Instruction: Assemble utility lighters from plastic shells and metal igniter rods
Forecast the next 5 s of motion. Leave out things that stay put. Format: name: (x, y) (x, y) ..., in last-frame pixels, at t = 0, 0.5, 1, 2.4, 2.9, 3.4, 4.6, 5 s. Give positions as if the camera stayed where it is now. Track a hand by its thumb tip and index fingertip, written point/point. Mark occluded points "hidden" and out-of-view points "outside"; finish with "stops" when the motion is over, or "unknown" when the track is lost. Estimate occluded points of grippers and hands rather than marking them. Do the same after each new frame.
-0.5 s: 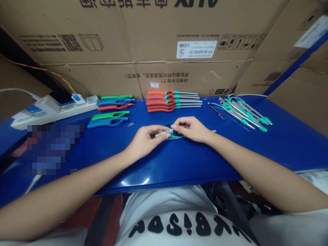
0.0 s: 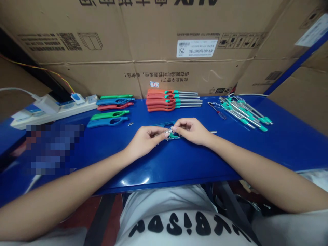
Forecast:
clear lighter fuel tank: (163, 134) (161, 131) (157, 137) (159, 139) (159, 139) (159, 139) (162, 140) (162, 140)
left hand: (172, 135)/(172, 133) (170, 133)/(166, 129) (163, 142)/(162, 137) (162, 139)/(162, 139) (162, 139)/(163, 139) (163, 140)/(164, 140) (160, 144)/(160, 141) (159, 144)/(161, 141)
right hand: (170, 130)/(175, 133) (171, 123)/(175, 130) (173, 117)/(175, 126) (168, 135)/(169, 129) (168, 135)/(169, 129) (168, 134)/(169, 130) (180, 137)/(177, 137) (181, 136)/(177, 137)

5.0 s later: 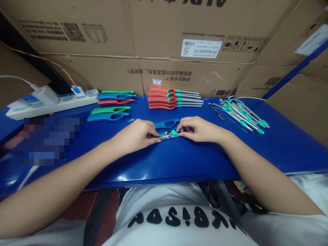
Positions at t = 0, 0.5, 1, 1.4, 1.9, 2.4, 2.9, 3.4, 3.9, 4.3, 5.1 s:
blue lighter shell cover half: (163, 124) (163, 124) (163, 124) (162, 125) (163, 124) (165, 125) (167, 131) (166, 132) (167, 133) stops
left hand: (159, 141)/(161, 138) (160, 138)/(161, 138) (162, 137)/(159, 137) (152, 130)/(156, 125) (149, 128)/(156, 125) (163, 127)/(162, 120) (165, 132)/(164, 128) (165, 139)/(166, 131) (164, 140)/(165, 133) stops
right hand: (182, 134)/(178, 135) (187, 131)/(182, 131) (187, 133)/(185, 133) (184, 133)/(183, 134) (183, 125)/(178, 121) (178, 127)/(175, 117) (176, 135)/(171, 124) (176, 136)/(171, 128) stops

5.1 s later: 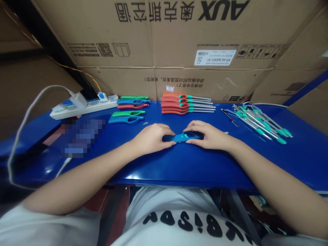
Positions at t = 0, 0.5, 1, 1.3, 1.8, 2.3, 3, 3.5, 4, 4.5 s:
blue lighter shell cover half: (179, 138) (180, 138) (181, 132) (182, 126) (180, 130) (182, 129) (175, 123) (178, 129) (178, 134) (180, 132)
blue lighter body with metal igniter rod: (183, 140) (183, 140) (185, 134) (186, 128) (184, 131) (186, 130) (180, 125) (183, 131) (183, 135) (185, 133)
left hand: (174, 143)/(176, 137) (173, 143)/(173, 140) (177, 138)/(177, 133) (174, 131)/(174, 126) (173, 134)/(177, 125) (175, 132)/(178, 127) (169, 127)/(168, 125) (173, 134)/(172, 131) (175, 137)/(171, 139) (177, 137)/(176, 133)
right hand: (188, 142)/(183, 134) (186, 143)/(181, 135) (192, 135)/(188, 134) (193, 129)/(191, 126) (193, 132)/(195, 133) (192, 131)/(189, 131) (205, 124)/(205, 126) (193, 134)/(193, 134) (193, 138)/(196, 139) (194, 136)/(196, 137)

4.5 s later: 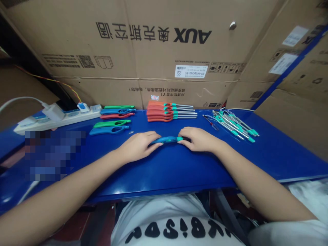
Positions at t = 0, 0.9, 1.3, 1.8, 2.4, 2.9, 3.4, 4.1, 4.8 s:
blue lighter shell cover half: (165, 139) (169, 142) (170, 146) (167, 151) (170, 147) (175, 152) stops
blue lighter body with metal igniter rod: (170, 140) (175, 142) (175, 146) (172, 150) (176, 147) (180, 151) stops
small red-handled screwdriver: (211, 123) (179, 124) (161, 124) (137, 130) (148, 113) (165, 117) (155, 129) (164, 120) (168, 117)
left hand: (162, 145)/(162, 141) (160, 148)/(164, 141) (165, 153)/(169, 144) (165, 157)/(170, 147) (164, 154)/(168, 145) (166, 147)/(165, 145) (169, 164)/(172, 149) (165, 147)/(165, 144) (166, 158)/(166, 151)

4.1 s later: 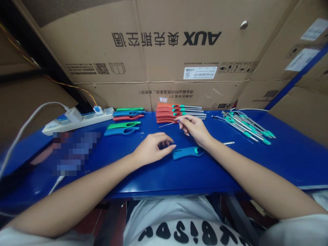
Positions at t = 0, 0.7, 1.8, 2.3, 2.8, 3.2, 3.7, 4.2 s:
blue lighter shell cover half: (187, 152) (186, 151) (186, 145) stops
blue lighter body with metal igniter rod: (192, 152) (191, 151) (191, 144) stops
small red-handled screwdriver: (176, 122) (180, 119) (186, 122) (187, 122) (187, 122) (187, 122) (187, 123) (184, 128)
left hand: (175, 148)/(175, 145) (176, 158)/(176, 152) (174, 139)/(172, 138) (174, 139)/(172, 139) (174, 140)/(172, 140) (174, 140)/(172, 140) (173, 139)/(171, 140) (174, 145)/(174, 147)
right hand: (177, 119)/(174, 121) (183, 112)/(181, 117) (190, 113)/(188, 118) (191, 113)/(189, 118) (190, 114)/(188, 119) (191, 114)/(188, 119) (191, 115)/(189, 119) (182, 120)/(183, 123)

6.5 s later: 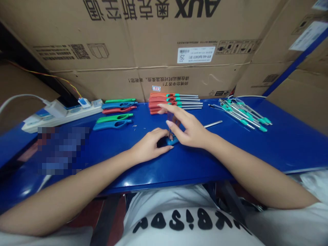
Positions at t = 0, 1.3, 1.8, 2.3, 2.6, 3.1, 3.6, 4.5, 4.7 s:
right hand: (169, 125)/(158, 109) (172, 118)/(163, 111) (172, 118)/(163, 112) (167, 123)/(162, 115) (172, 117)/(162, 111) (170, 120)/(162, 114) (169, 121)/(164, 116) (169, 121)/(160, 117) (167, 124)/(163, 120)

